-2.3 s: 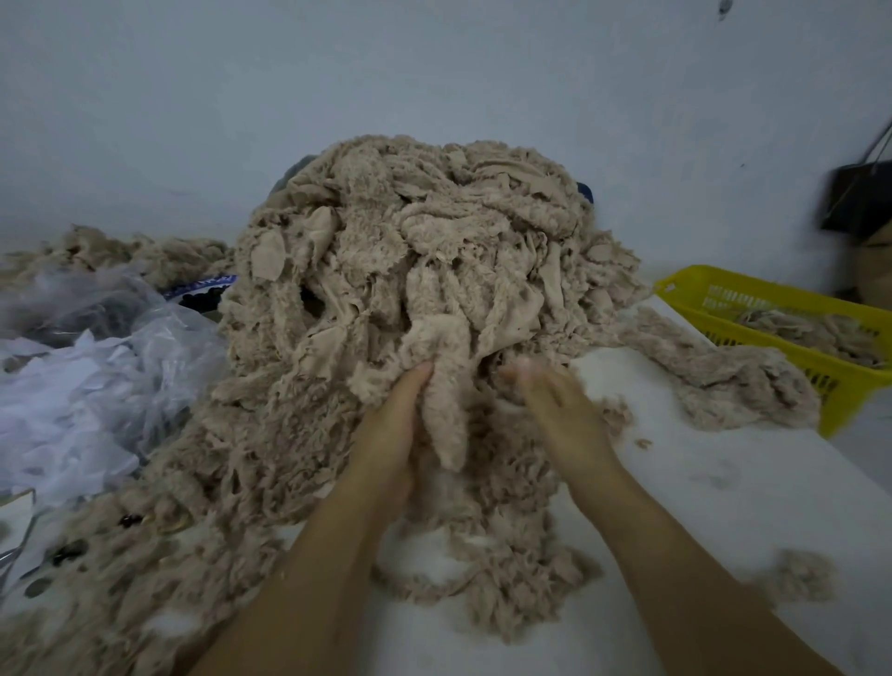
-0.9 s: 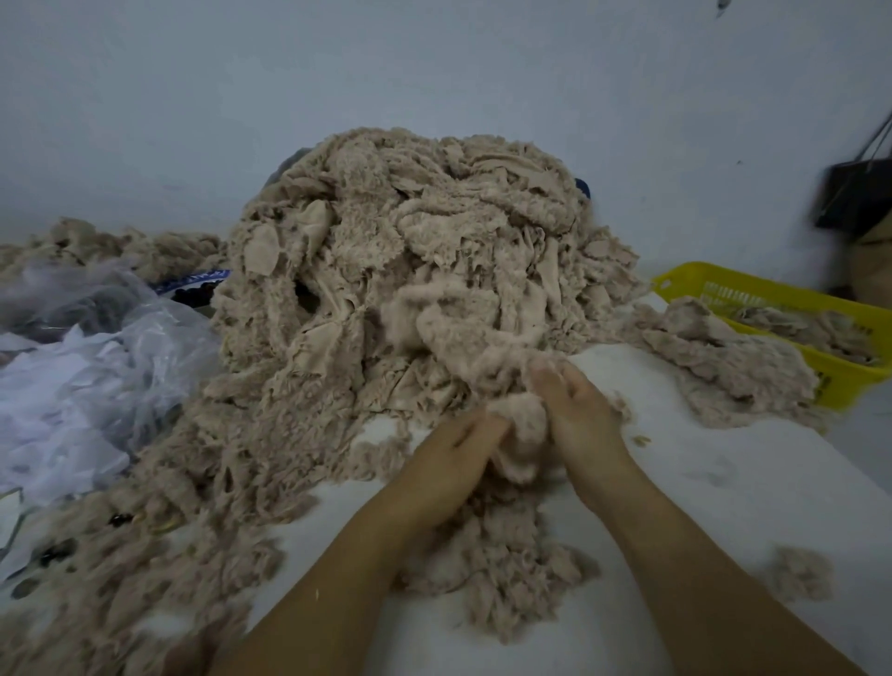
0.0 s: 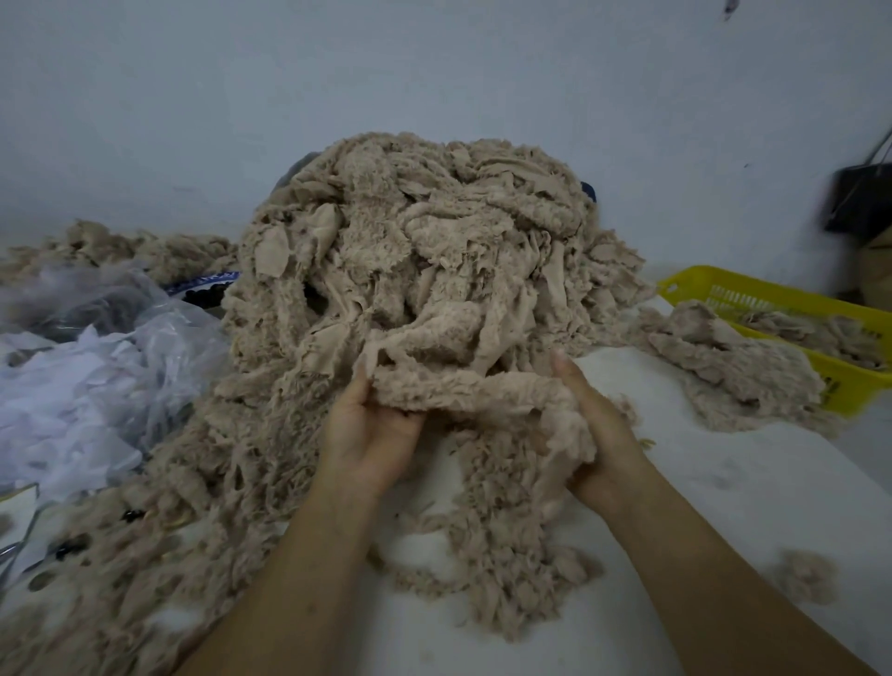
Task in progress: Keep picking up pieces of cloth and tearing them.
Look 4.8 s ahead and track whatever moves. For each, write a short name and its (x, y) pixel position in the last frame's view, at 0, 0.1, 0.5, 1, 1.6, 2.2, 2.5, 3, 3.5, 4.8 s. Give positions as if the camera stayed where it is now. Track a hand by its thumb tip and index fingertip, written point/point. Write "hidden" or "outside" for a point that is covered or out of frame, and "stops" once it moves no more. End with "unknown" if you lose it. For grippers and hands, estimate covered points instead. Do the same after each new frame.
beige plush cloth piece: (488, 397) (491, 394) (482, 397) (468, 397) (528, 406) (564, 403) (487, 431) (472, 425) (460, 431) (473, 379)
left hand: (380, 359)/(403, 342) (379, 360)/(402, 343) (454, 373)/(483, 367) (397, 363)/(417, 366) (324, 383)/(342, 380) (415, 345)/(453, 376) (471, 373)/(507, 400) (441, 377)/(481, 387) (444, 375)/(467, 395) (391, 343)/(410, 338)
right hand: (550, 351)/(508, 366) (558, 349)/(539, 361) (476, 393)/(470, 402) (507, 370)/(485, 381) (582, 370)/(574, 392) (610, 339)/(583, 335) (461, 407)/(440, 412) (513, 370)/(501, 394) (461, 418)/(501, 440) (524, 372)/(516, 361)

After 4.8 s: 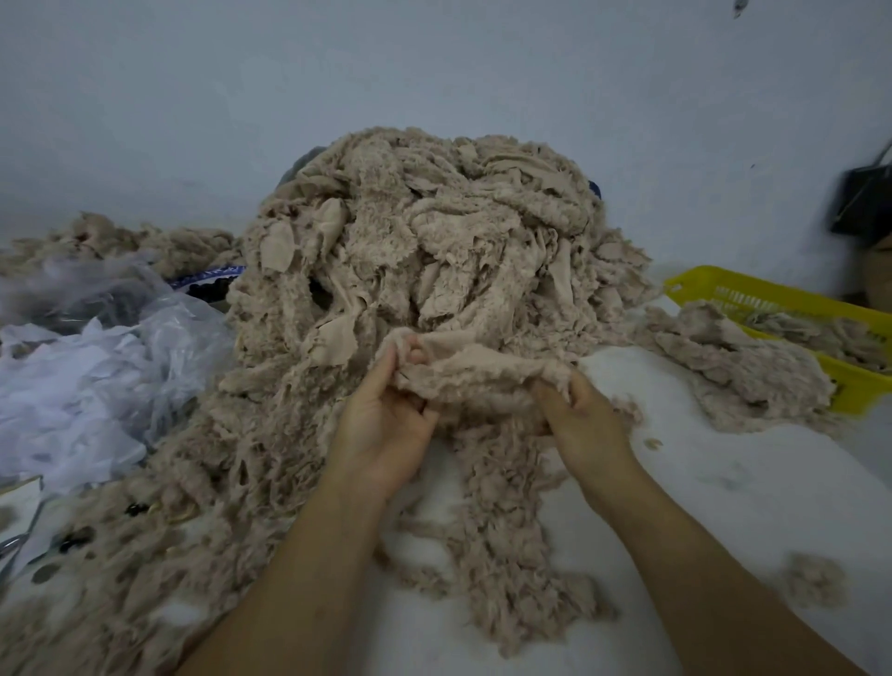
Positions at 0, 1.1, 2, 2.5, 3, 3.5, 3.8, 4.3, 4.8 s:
beige plush cloth piece: (481, 376) (679, 282) (718, 353) stops
beige plush cloth panel: (499, 300) (499, 300) (474, 376) (465, 380) (438, 395) (468, 423) (470, 427) (451, 413) (518, 474)
left hand: (398, 339)/(417, 334) (456, 359)/(464, 374) (428, 360)/(457, 362) (428, 350)/(454, 358) (412, 341)/(447, 360) (475, 367)/(493, 383) (476, 366)/(499, 382) (434, 346)/(459, 359) (556, 462)/(532, 494)
right hand: (531, 370)/(523, 359) (704, 324)/(644, 333) (493, 420)/(506, 430) (491, 404)/(497, 440) (532, 377)/(564, 422) (478, 401)/(469, 402) (502, 383)/(494, 367) (538, 365)/(524, 406) (527, 363)/(491, 368)

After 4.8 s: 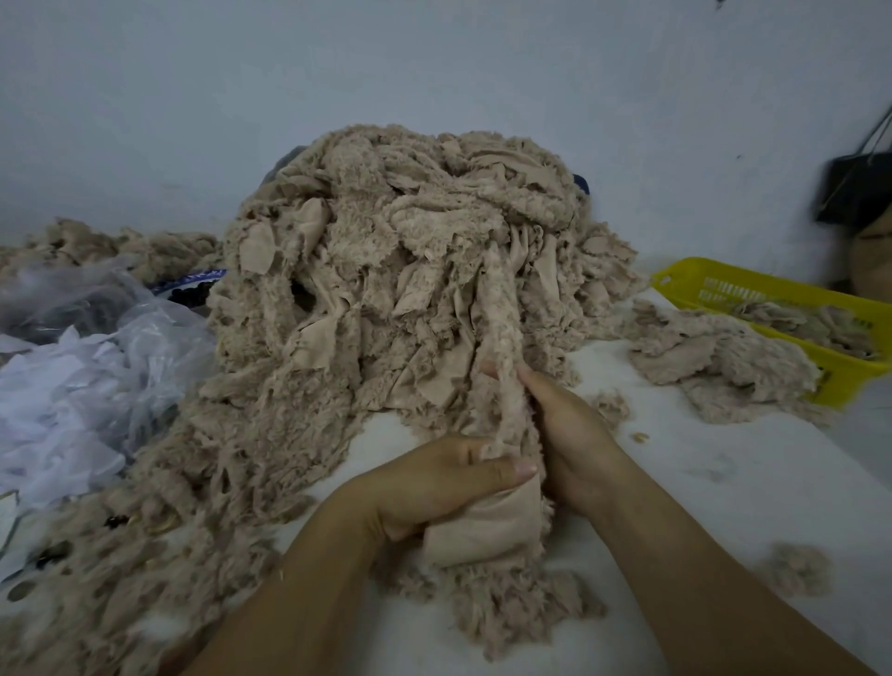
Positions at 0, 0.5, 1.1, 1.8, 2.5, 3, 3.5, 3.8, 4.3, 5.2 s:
beige plush cloth panel: (499, 474) (441, 432) (459, 418) (474, 385) (462, 382) (487, 397) (493, 401) (491, 409) (461, 402) (453, 381)
left hand: (539, 460)/(515, 494) (464, 376)/(464, 408) (469, 375)/(465, 440) (417, 348)/(441, 378) (432, 371)/(455, 363) (471, 435)/(486, 417) (458, 420)/(458, 402) (505, 411)/(461, 456) (428, 359)/(433, 409) (430, 354)/(477, 352)
right hand: (511, 360)/(475, 367) (422, 464)/(444, 480) (476, 401)/(476, 409) (495, 369)/(499, 397) (499, 364)/(503, 395) (509, 368)/(546, 413) (536, 341)/(550, 396) (509, 350)/(533, 407) (454, 394)/(453, 414) (493, 369)/(477, 391)

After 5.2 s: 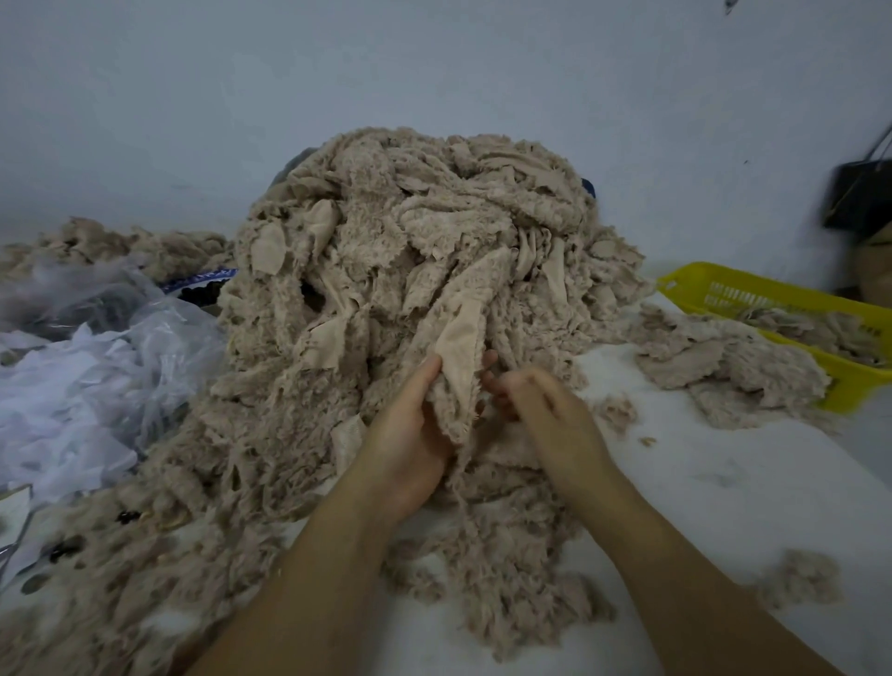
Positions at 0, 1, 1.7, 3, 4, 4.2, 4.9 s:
beige plush cloth panel: (463, 383) (489, 397) (453, 397) (500, 423) (441, 431) (473, 439) (461, 475)
beige fuzzy offcut strip: hidden hidden hidden hidden (400, 340) (392, 349) (445, 333)
left hand: (439, 356)/(486, 354) (504, 421)/(520, 457) (411, 353)/(448, 356) (506, 390)/(529, 405) (377, 381)/(383, 389) (351, 387)/(355, 383) (465, 375)/(486, 388)
right hand: (503, 372)/(487, 393) (512, 362)/(492, 378) (499, 369)/(472, 424) (520, 359)/(482, 382) (438, 419)/(467, 481) (512, 374)/(526, 434) (453, 416)/(486, 457)

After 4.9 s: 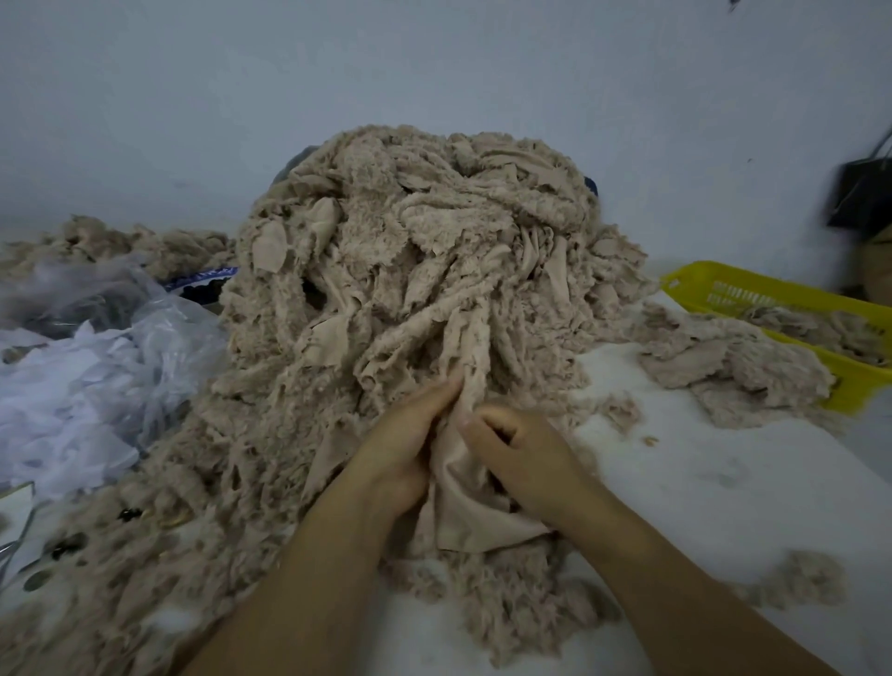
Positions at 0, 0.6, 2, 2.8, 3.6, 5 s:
beige plush cloth panel: (463, 474) (491, 481) (477, 466) (486, 481) (494, 501) (460, 511)
beige fuzzy offcut strip: (411, 334) (411, 334) (411, 334) (411, 334) (411, 334) (432, 348)
left hand: (467, 373)/(488, 387) (510, 406)/(508, 431) (475, 365)/(493, 386) (513, 404)/(518, 425) (528, 411)/(517, 445) (466, 380)/(473, 385)
right hand: (455, 415)/(487, 456) (509, 378)/(486, 401) (516, 354)/(487, 369) (521, 379)/(489, 387) (503, 382)/(481, 397) (458, 439)/(502, 472)

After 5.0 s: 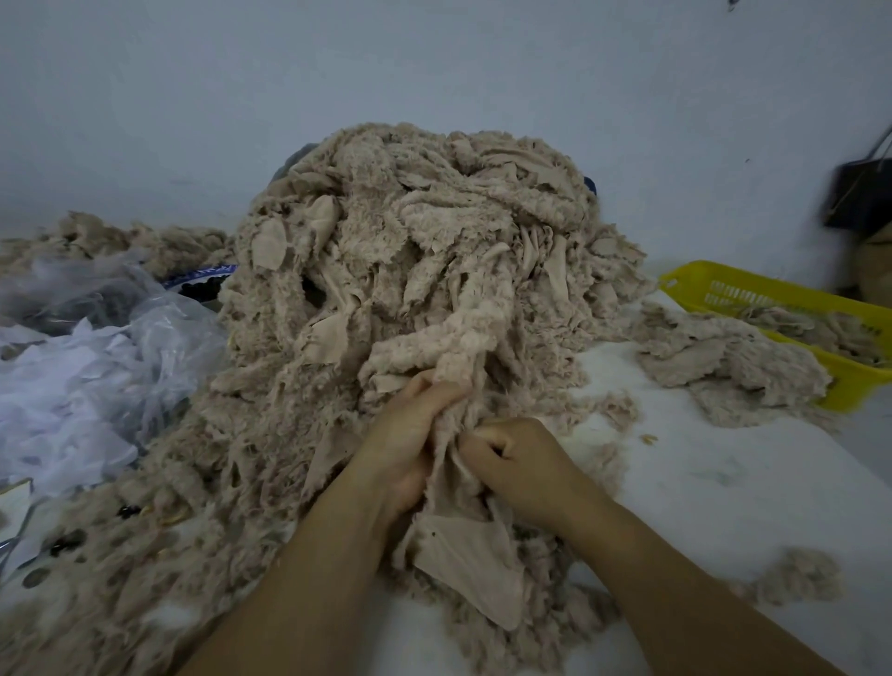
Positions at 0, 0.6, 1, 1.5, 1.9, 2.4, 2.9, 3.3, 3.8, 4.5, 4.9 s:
beige plush cloth panel: (460, 509) (454, 501) (460, 501) (481, 509) (476, 488) (470, 503) (458, 502) (412, 496) (449, 441) (478, 368) (674, 299)
beige fuzzy offcut strip: (432, 346) (422, 341) (429, 340) (464, 366) (513, 345) (514, 364) (533, 370) (518, 363) stops
left hand: (466, 378)/(472, 383) (439, 381)/(460, 372) (459, 356)/(487, 355) (494, 396)/(517, 420) (449, 369)/(474, 386) (476, 390)/(506, 410) (462, 375)/(494, 382) (373, 351)/(405, 342) (403, 352)/(415, 345) (470, 369)/(486, 367) (456, 363)/(471, 350)
right hand: (457, 437)/(502, 470) (439, 435)/(495, 473) (464, 421)/(496, 459) (504, 379)/(483, 385) (534, 352)/(489, 374) (484, 375)/(474, 403) (577, 367)/(563, 378) (420, 485)/(432, 497) (477, 385)/(467, 392) (450, 397)/(485, 336) (668, 315)/(629, 316)

